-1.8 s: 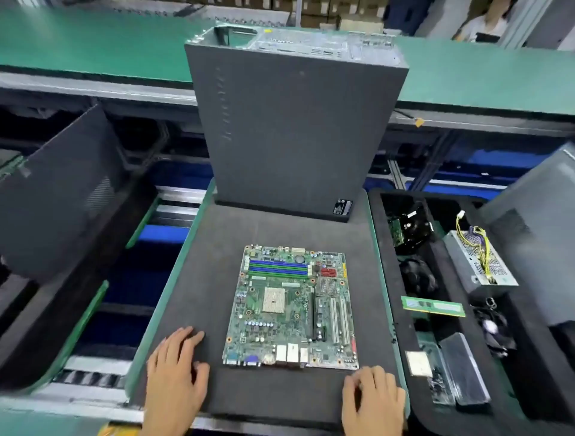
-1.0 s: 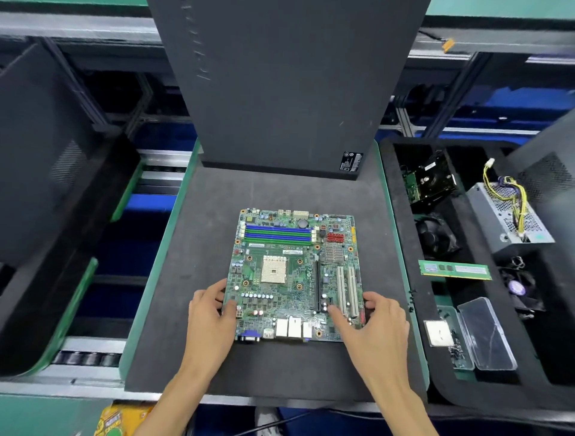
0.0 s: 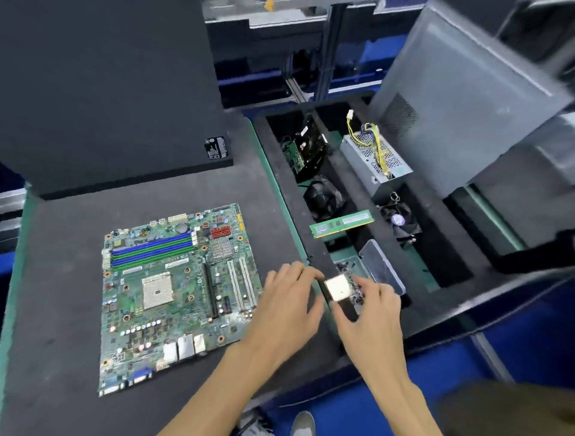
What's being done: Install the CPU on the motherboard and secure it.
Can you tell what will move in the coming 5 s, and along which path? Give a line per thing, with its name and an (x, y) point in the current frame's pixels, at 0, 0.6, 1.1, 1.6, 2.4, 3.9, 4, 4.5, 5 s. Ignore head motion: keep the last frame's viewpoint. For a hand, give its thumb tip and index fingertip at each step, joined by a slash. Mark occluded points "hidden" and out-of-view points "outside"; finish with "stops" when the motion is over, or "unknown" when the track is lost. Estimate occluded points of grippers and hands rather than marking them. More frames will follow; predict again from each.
square silver CPU: (339, 288) (338, 284) (264, 254) (194, 250) (152, 258) (121, 295) (124, 297) (143, 292) (159, 293)
left hand: (323, 292)/(326, 274) (312, 286)/(321, 269) (255, 258)/(261, 248) (169, 260)/(184, 249) (127, 271)/(147, 262) (135, 306)/(118, 280) (137, 308)/(122, 283) (153, 305)/(141, 277) (159, 303)/(157, 277)
right hand: (331, 304)/(353, 278) (330, 297)/(341, 273) (269, 269)/(276, 234) (206, 258)/(197, 238) (175, 245)/(154, 240) (181, 284)/(175, 269) (183, 294)/(172, 278) (164, 266)/(163, 261) (165, 267)/(162, 263)

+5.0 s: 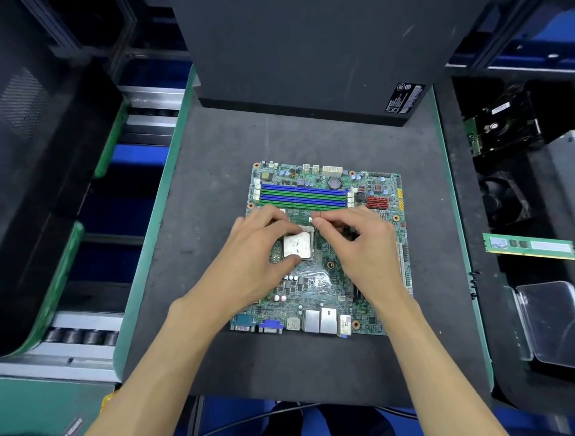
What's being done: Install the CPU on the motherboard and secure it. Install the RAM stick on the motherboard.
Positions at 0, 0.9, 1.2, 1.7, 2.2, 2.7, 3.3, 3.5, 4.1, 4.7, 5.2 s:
green RAM stick: (529, 246) (529, 246) (529, 246) (529, 246) (529, 246) (529, 246) (529, 246) (529, 246) (516, 245) (521, 240) (455, 193)
left hand: (298, 257)/(301, 227) (295, 257)/(301, 229) (300, 252)/(300, 244) (301, 252)/(300, 244) (300, 253)/(298, 236) (281, 248)/(274, 218) (298, 249)/(298, 231) (292, 248)/(290, 227) (520, 244)/(521, 220) (534, 245)/(529, 226) (458, 198)/(471, 169)
right hand: (316, 221)/(313, 215) (313, 224)/(311, 223) (313, 236)/(315, 244) (308, 263)/(317, 265) (308, 260)/(316, 263) (369, 245)/(389, 218) (366, 243)/(387, 220) (369, 242)/(389, 220) (549, 249)/(568, 228) (572, 249)/outside (514, 189)/(517, 177)

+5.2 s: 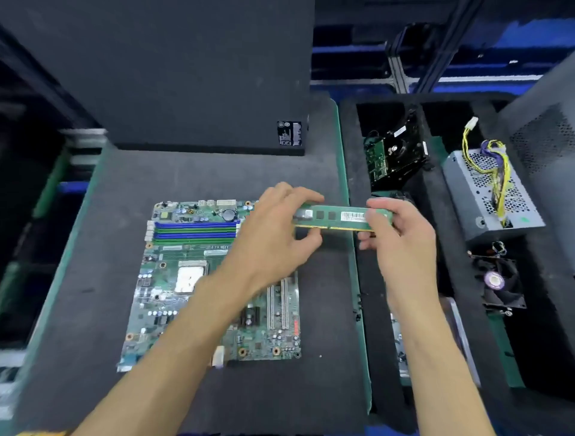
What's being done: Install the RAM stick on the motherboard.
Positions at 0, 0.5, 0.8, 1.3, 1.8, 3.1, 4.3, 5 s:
green RAM stick: (341, 218) (211, 218) (189, 206) (200, 211) (195, 215) (195, 220) (207, 223) (192, 222)
left hand: (313, 229)/(323, 201) (157, 227)/(164, 216) (139, 215)/(145, 209) (145, 219)/(152, 214) (141, 223)/(152, 216) (139, 223)/(153, 217) (199, 220)/(210, 213) (134, 215)/(139, 219)
right hand: (371, 215)/(368, 206) (231, 217)/(225, 211) (205, 202)/(195, 196) (214, 208)/(204, 202) (209, 211)/(202, 208) (212, 216)/(204, 213) (246, 219)/(242, 219) (227, 211)/(232, 232)

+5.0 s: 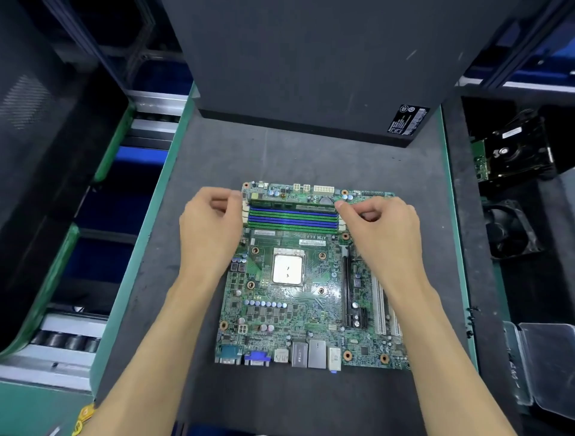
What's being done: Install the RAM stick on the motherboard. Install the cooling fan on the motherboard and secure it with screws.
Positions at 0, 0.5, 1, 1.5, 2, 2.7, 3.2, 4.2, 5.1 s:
green RAM stick: (294, 206) (296, 206) (295, 206) (308, 207) (309, 203) (310, 207) (288, 204) stops
left hand: (237, 190)/(238, 194) (255, 192)/(248, 209) (252, 193)/(248, 209) (338, 191)/(328, 205) (339, 195)/(321, 210) (338, 195)/(324, 210) (241, 206)/(227, 200) (437, 215)/(443, 207) (525, 278)/(536, 269)
right hand: (339, 198)/(343, 222) (338, 196)/(346, 222) (335, 195)/(347, 222) (352, 199)/(347, 218) (350, 204)/(355, 219) (357, 206)/(360, 230) (383, 237)/(402, 230) (550, 261)/(557, 250) outside

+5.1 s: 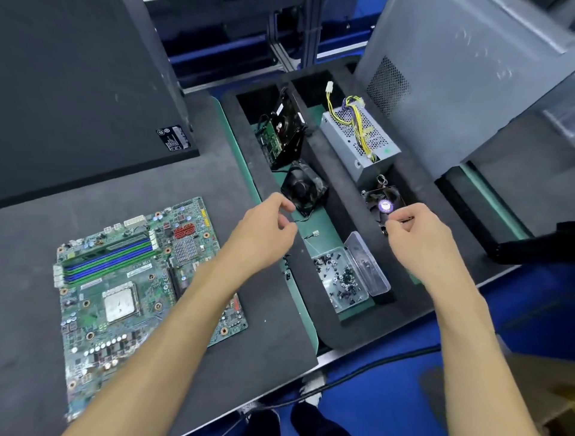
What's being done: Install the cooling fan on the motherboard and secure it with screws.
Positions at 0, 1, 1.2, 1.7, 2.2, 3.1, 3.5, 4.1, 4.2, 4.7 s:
black cooling fan with purple label: (385, 206) (385, 206) (387, 206) (401, 201) (368, 179) (103, 232) (70, 277) (98, 289) (104, 291) (103, 293)
left hand: (290, 222)/(295, 211) (400, 220)/(376, 193) (395, 219)/(373, 190) (406, 199)/(396, 179) (379, 203)/(366, 149) (95, 265)/(45, 228) (79, 333)/(46, 237) (117, 331)/(96, 257) (121, 332)/(106, 261) (121, 330)/(107, 261)
right hand: (393, 224)/(389, 219) (413, 212)/(426, 213) (410, 210)/(421, 208) (401, 200)/(433, 185) (381, 164)/(391, 160) (106, 231)/(120, 233) (55, 256)/(74, 269) (162, 269)/(162, 255) (165, 268)/(164, 255) (168, 271)/(165, 253)

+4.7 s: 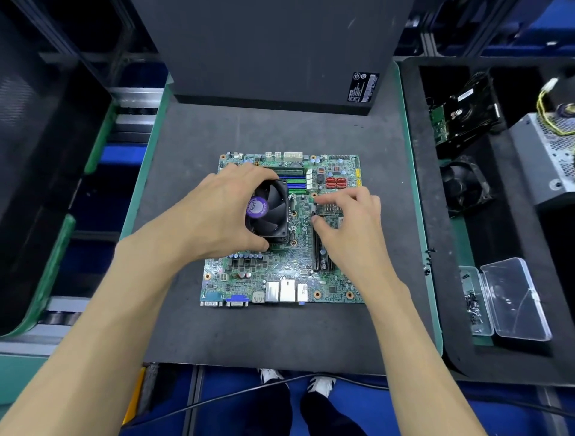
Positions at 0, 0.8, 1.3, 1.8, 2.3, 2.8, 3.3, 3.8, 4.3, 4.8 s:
left hand: (269, 247)/(278, 180) (270, 247)/(283, 183) (268, 245)/(280, 176) (270, 245)/(281, 174) (271, 251)/(281, 174) (198, 219)/(215, 205) (194, 215)/(217, 174) (247, 246)/(245, 177) (250, 237)/(255, 150) (442, 240)/(480, 205)
right hand: (315, 213)/(317, 195) (318, 212)/(317, 195) (318, 211)/(317, 195) (318, 210)/(316, 195) (316, 211)/(315, 196) (239, 248)/(248, 183) (240, 248)/(244, 183) (245, 249)/(250, 183) (253, 244)/(265, 155) (505, 246)/(486, 233)

